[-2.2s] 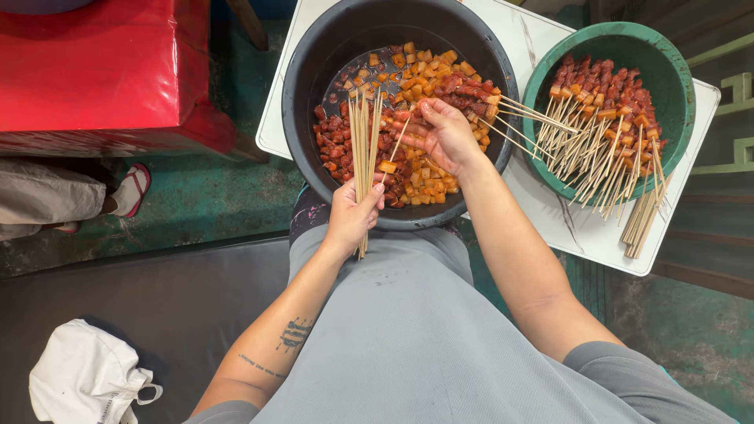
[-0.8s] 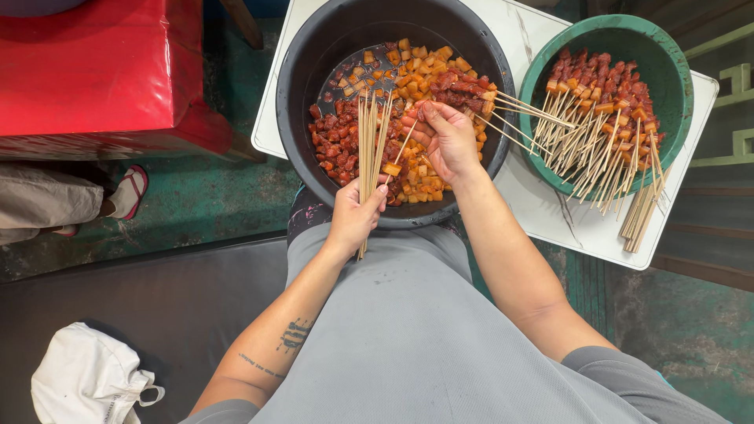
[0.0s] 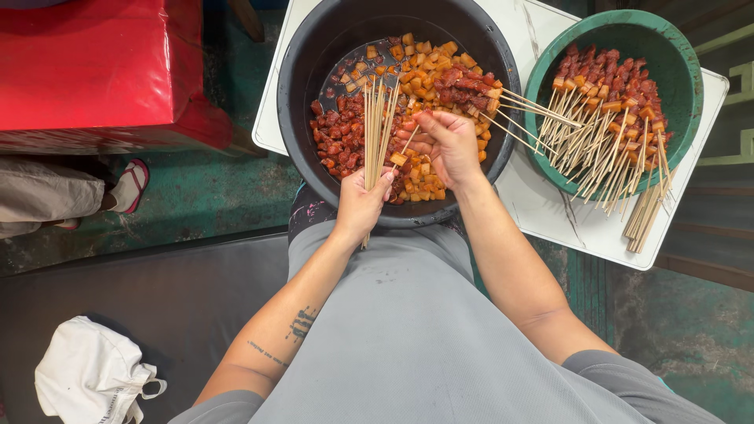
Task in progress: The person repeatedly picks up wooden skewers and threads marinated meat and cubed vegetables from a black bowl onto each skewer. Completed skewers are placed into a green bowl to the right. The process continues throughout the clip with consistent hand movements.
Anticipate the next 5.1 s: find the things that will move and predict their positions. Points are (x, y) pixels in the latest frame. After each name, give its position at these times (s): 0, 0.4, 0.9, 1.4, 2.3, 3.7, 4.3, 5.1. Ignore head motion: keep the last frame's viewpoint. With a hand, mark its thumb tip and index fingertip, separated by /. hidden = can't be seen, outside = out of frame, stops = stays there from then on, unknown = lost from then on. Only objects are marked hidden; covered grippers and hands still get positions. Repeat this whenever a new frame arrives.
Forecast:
bundle of wooden skewers: (373, 158) (375, 157) (372, 153) (367, 156) (354, 151) (376, 160) stops
wooden meat skewer: (401, 154) (402, 152) (395, 152) (392, 154) (380, 146) (400, 159) stops
left hand: (390, 173)/(395, 173) (391, 174)/(397, 173) (390, 166)/(391, 172) (386, 170)/(387, 174) (373, 164)/(376, 168) (394, 173)/(396, 178) stops
right hand: (425, 117)/(417, 118) (427, 108)/(418, 113) (400, 144)/(393, 147) (424, 117)/(413, 114) (419, 140)/(410, 134) (424, 116)/(414, 118) (439, 99)/(428, 95) (423, 118)/(420, 103)

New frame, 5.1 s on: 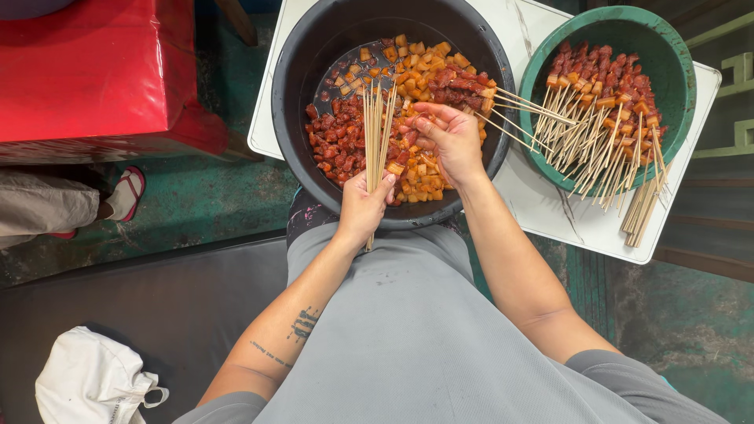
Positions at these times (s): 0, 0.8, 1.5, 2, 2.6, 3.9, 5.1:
bundle of wooden skewers: (375, 163) (366, 146) (353, 155) (373, 161) (371, 164) (346, 149) (367, 162)
wooden meat skewer: (398, 161) (496, 79) (489, 76) stops
wooden meat skewer: hidden hidden (380, 145) (398, 154) (393, 159) (373, 138) (395, 153)
left hand: (392, 175)/(395, 179) (373, 161)/(377, 162) (373, 164)/(372, 158) (388, 172)/(392, 162) (388, 170)/(393, 164) (364, 160)/(368, 155) (384, 172)/(387, 170)
right hand: (419, 119)/(415, 105) (466, 74)/(455, 66) (426, 135)/(419, 127) (438, 99)/(438, 94) (416, 116)/(416, 112) (388, 167)/(394, 158) (422, 105)/(417, 102)

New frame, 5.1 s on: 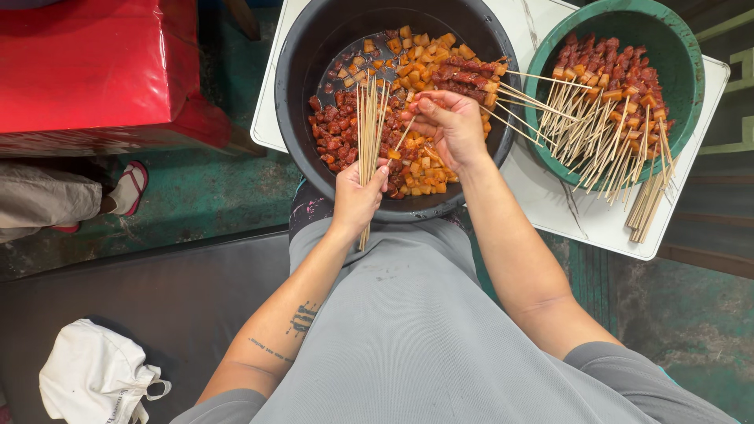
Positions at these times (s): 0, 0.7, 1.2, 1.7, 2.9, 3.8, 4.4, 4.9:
wooden meat skewer: (396, 150) (389, 142) (402, 143) (402, 145) (394, 144) (394, 149) (395, 145) (493, 68)
left hand: (385, 169)/(388, 166) (380, 165)/(384, 162) (389, 170)/(394, 166) (388, 169)/(393, 165) (383, 165)/(388, 161) (385, 169)/(390, 167) (385, 167)/(390, 167) (379, 152)/(384, 166)
right hand: (424, 100)/(419, 97) (412, 121)/(398, 116) (437, 92)/(437, 88) (433, 93)/(435, 83) (420, 128)/(413, 127) (418, 110)/(411, 109) (408, 125)/(406, 120) (468, 73)/(463, 60)

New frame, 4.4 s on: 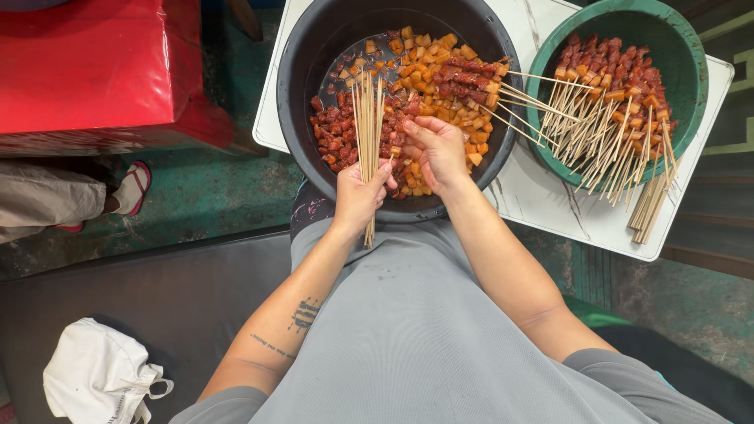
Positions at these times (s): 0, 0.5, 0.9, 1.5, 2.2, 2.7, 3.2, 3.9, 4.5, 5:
bundle of wooden skewers: (369, 154) (369, 148) (365, 141) (362, 148) (378, 154) (364, 144) (341, 142) (345, 143) (358, 162) (365, 164)
wooden meat skewer: (397, 144) (496, 66) (490, 66) stops
wooden meat skewer: hidden hidden (393, 124) (392, 134) (405, 148) (393, 132) (369, 133) (373, 133) (389, 157) (395, 156)
left hand: (388, 166)/(393, 166) (382, 151)/(386, 164) (385, 155)/(387, 152) (382, 157)/(384, 149) (394, 167)/(398, 157) (382, 155)/(386, 151) (361, 150)/(361, 148) (365, 152)/(365, 149) (378, 176)/(379, 174) (384, 175)/(385, 173)
right hand: (411, 123)/(408, 119) (471, 71)/(465, 58) (458, 102)/(445, 97) (439, 149)/(426, 130) (444, 96)/(444, 89) (400, 135)/(397, 132) (397, 151)/(393, 140) (392, 149)/(399, 140) (418, 110)/(411, 104) (432, 97)/(428, 84)

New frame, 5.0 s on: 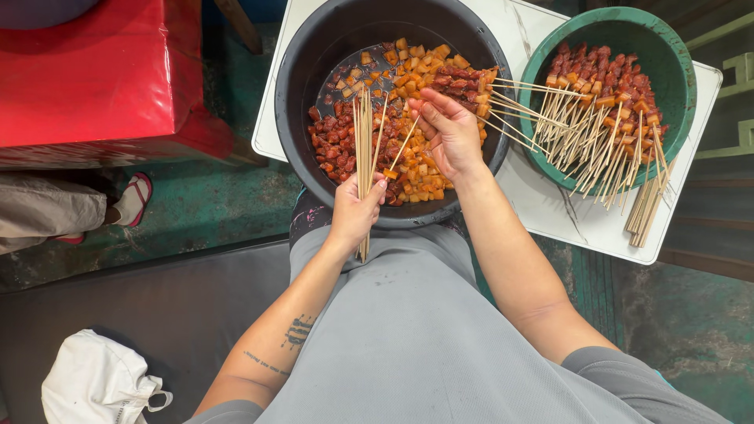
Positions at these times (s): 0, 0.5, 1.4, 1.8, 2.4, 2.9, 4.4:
right hand: (428, 105)/(424, 93) (437, 94)/(433, 89) (422, 109)/(433, 96) (395, 147)/(398, 133) (446, 94)/(432, 104) (440, 108)/(433, 104) (429, 113)/(421, 108)

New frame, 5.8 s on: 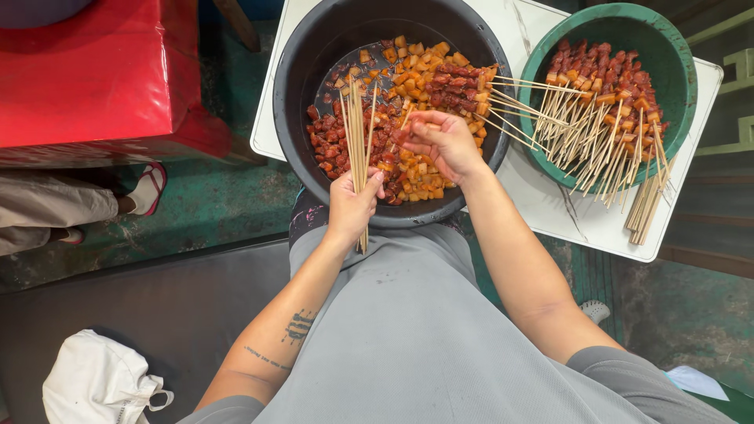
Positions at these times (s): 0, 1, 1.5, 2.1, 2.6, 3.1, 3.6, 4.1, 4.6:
bundle of wooden skewers: (358, 163) (373, 165) (368, 163) (366, 163) (369, 163) (360, 159) (370, 161) (376, 162) (376, 166)
wooden meat skewer: (392, 150) (402, 160) (397, 148) (396, 147) (400, 145) (509, 71) (478, 62) stops
left hand: (379, 175)/(381, 174) (393, 179)/(395, 180) (388, 175)/(390, 176) (385, 174)/(388, 170) (387, 176)/(391, 168) (370, 171)/(370, 171) (389, 171)/(388, 166) (388, 172)/(392, 164) (391, 175)/(393, 171)
right hand: (420, 125)/(413, 119) (431, 121)/(422, 124) (411, 139)/(402, 135) (398, 157)/(393, 146) (402, 148)/(399, 141) (479, 78)/(464, 62) (464, 142)/(460, 138) (440, 126)/(444, 116) (435, 112)/(434, 104)

